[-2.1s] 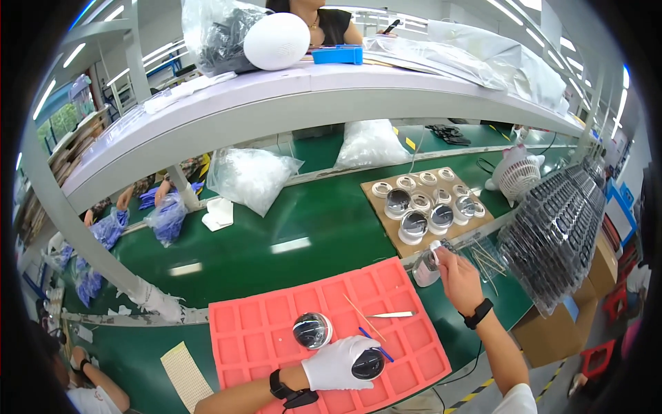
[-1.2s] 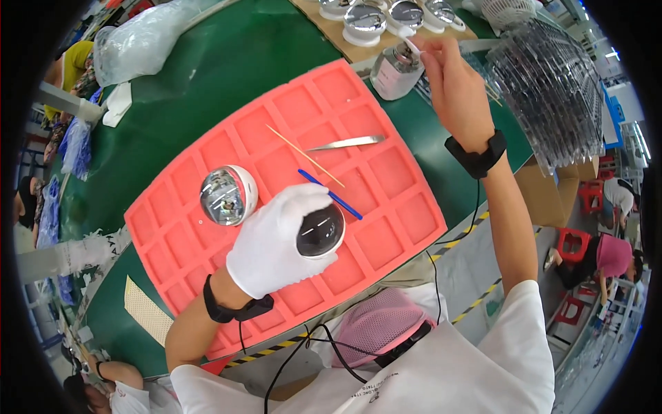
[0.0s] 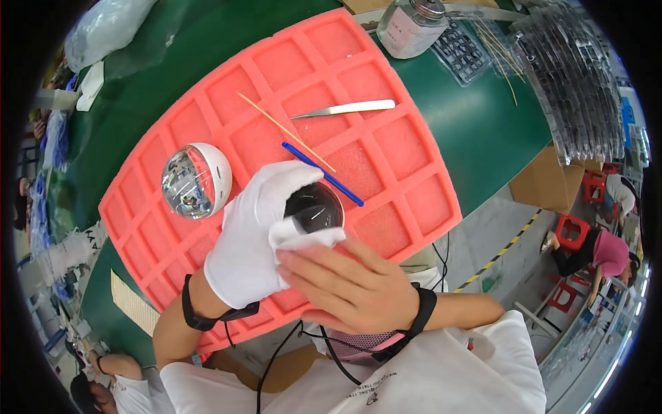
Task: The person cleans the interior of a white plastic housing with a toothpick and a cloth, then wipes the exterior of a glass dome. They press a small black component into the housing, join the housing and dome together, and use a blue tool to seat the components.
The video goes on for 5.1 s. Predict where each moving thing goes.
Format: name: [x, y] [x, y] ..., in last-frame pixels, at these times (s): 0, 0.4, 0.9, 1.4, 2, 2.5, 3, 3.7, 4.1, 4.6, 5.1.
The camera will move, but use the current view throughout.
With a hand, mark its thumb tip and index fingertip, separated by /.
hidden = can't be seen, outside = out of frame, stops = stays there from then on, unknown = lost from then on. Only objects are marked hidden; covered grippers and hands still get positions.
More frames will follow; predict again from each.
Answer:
white housing with dark glass dome: [313, 210] [296, 235] [301, 220] [334, 214] [308, 221] [308, 213] [307, 220] [304, 220] [303, 220] [300, 220] [294, 221]
white cleaning cloth: [300, 238] [321, 171] [348, 197] [287, 186] [289, 200] [303, 220] [329, 194] [351, 205] [333, 236] [346, 206] [339, 214]
left hand: [321, 243]/[317, 179] [326, 257]/[316, 164] [327, 273]/[281, 133] [325, 253]/[268, 125] [332, 264]/[270, 121] [330, 260]/[274, 126] [332, 267]/[273, 131] [327, 254]/[263, 141] [334, 240]/[264, 138] [333, 250]/[273, 140] [326, 248]/[281, 148]
right hand: [311, 303]/[293, 262] [302, 290]/[306, 200] [331, 308]/[339, 228] [290, 309]/[273, 238] [341, 254]/[314, 183] [313, 327]/[296, 257] [344, 319]/[348, 216] [340, 325]/[345, 237] [336, 341]/[325, 270] [330, 340]/[342, 232] [323, 284]/[336, 209]

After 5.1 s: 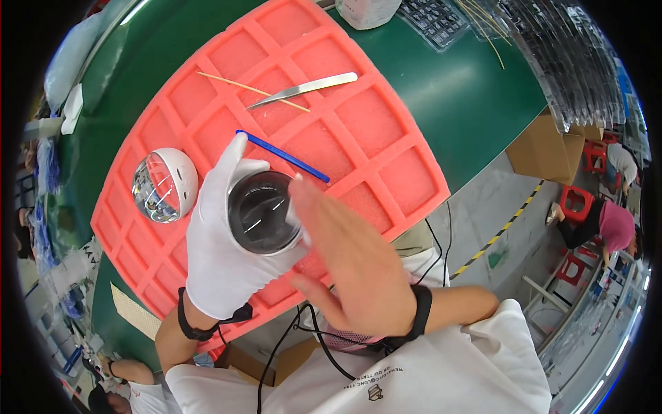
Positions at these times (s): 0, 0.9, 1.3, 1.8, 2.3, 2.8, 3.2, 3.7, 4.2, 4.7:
white housing with dark glass dome: [264, 212] [245, 232] [274, 204] [279, 209] [281, 207] [277, 206] [275, 209] [273, 209] [276, 209] [279, 208]
white cleaning cloth: [295, 202] [320, 229] [322, 243] stops
small black component: hidden hidden hidden [483, 40] [466, 7] [429, 108] [344, 194] [313, 227] stops
left hand: [302, 238]/[242, 139] [298, 282]/[206, 149] [297, 237]/[253, 138] [303, 237]/[264, 141] [302, 243]/[262, 133] [297, 244]/[263, 135] stops
right hand: [298, 276]/[300, 196] [372, 222]/[352, 204] [375, 199]/[354, 173] [462, 29]/[457, 19] [452, 4]/[450, 2] [425, 86]/[411, 78] [359, 193]/[345, 183] [328, 231]/[321, 216] stops

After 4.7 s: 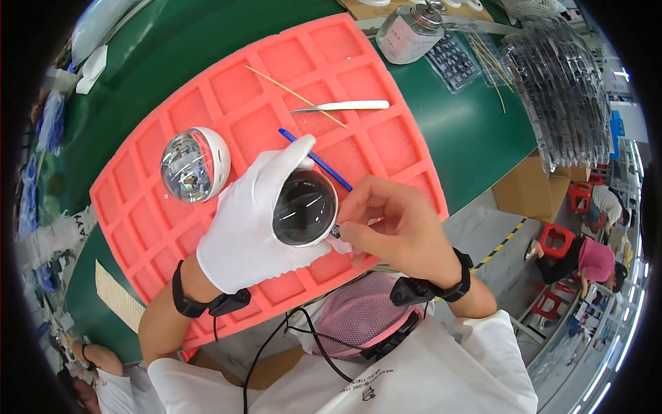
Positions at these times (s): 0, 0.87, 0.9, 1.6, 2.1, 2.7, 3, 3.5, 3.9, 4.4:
white housing with dark glass dome: [305, 207] [311, 207] [312, 208] [320, 208] [316, 207] [304, 208] [300, 208] [294, 212] [296, 223] [309, 212]
small black component: [336, 231] [343, 228] [344, 228] [354, 220] [353, 208] [344, 208] [341, 211] [333, 218] hidden hidden
blue plastic pry tool: [319, 160] [319, 160] [319, 160] [319, 160] [319, 160] [319, 160] [319, 160] [319, 160] [307, 153] [340, 132]
left hand: [312, 244]/[309, 141] [320, 240]/[317, 149] [321, 240]/[317, 151] [316, 227]/[319, 149] [312, 240]/[310, 162] [318, 254]/[305, 167] [312, 252]/[295, 159] [308, 249]/[295, 163] [300, 248]/[319, 179] [293, 245]/[303, 181]
right hand: [345, 235]/[346, 222] [353, 232]/[347, 221] [353, 231]/[347, 219] [359, 217]/[355, 206] [357, 204]/[353, 195] [353, 199]/[349, 194] [345, 202]/[342, 195] [350, 205]/[343, 195] [346, 175]/[351, 161] [338, 170]/[349, 165]

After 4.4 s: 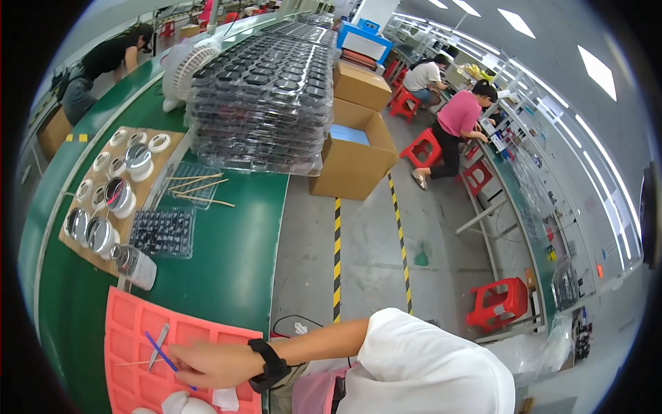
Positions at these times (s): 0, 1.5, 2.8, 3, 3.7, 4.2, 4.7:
blue plastic pry tool: [168, 359] [214, 392] [205, 392] [198, 386] [177, 386] stops
left hand: outside/[182, 397] [225, 413]/[183, 389] stops
right hand: [183, 380]/[186, 370] [217, 401]/[201, 399] [206, 401]/[197, 394] [202, 399]/[197, 397] [181, 398]/[191, 399] [176, 393]/[185, 397] [181, 399]/[188, 403]

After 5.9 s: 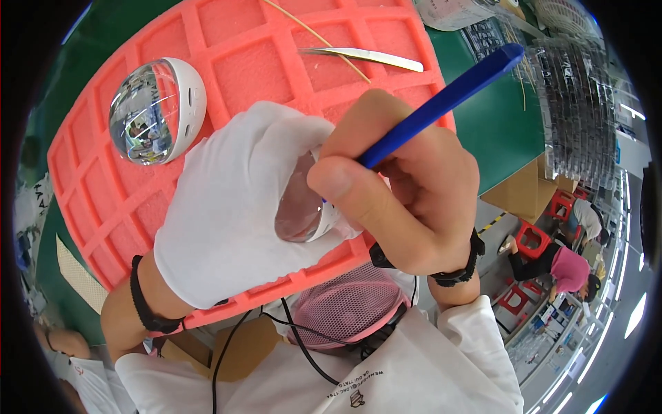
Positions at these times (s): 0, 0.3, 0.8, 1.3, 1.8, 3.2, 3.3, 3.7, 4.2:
blue plastic pry tool: [419, 120] [425, 160] [449, 157] [514, 63] [476, 54] [473, 60] [531, 127] [297, 263] [311, 264]
left hand: [320, 220]/[313, 149] [325, 231]/[312, 150] [302, 220]/[326, 144] [315, 249]/[318, 141] [322, 218]/[326, 153] [320, 228]/[313, 145] [312, 221]/[326, 148] [311, 219]/[313, 140] [318, 236]/[305, 156]
right hand: [326, 174]/[327, 182] [314, 214]/[318, 216] [386, 197]/[361, 201] [487, 74]/outside [520, 58]/[403, 67] [539, 63]/[442, 142] [589, 176]/[448, 219] [286, 408]/[314, 360] [276, 381]/[303, 346]

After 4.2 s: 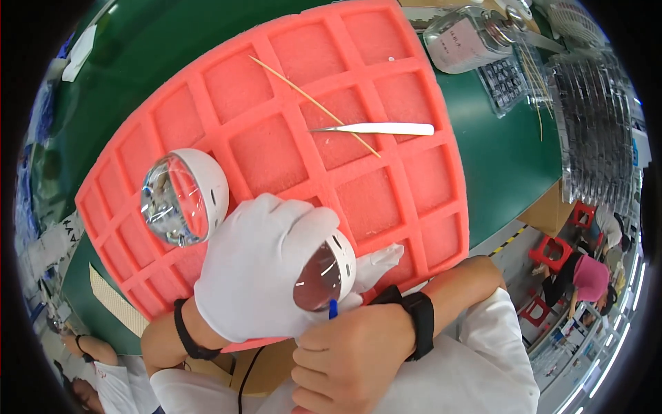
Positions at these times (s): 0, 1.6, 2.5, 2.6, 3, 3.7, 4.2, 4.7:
white housing with dark glass dome: [325, 271] [306, 264] [325, 288] [326, 288] [339, 286] [336, 290] [340, 296] [336, 279]
blue plastic pry tool: [333, 309] [312, 353] [342, 341] [341, 340] [359, 348] [351, 351] [386, 293] [452, 129]
left hand: [340, 288]/[327, 228] [312, 294]/[324, 217] [333, 306]/[343, 245] [332, 305]/[344, 246] [329, 292]/[350, 260] [331, 292]/[357, 268] [328, 318]/[353, 267] [336, 287]/[339, 258]
right hand: [300, 400]/[323, 375] outside/[312, 396] outside/[329, 390] outside/[330, 391] outside/[338, 397] outside/[357, 410] outside/[369, 384] [497, 70]/[434, 204]

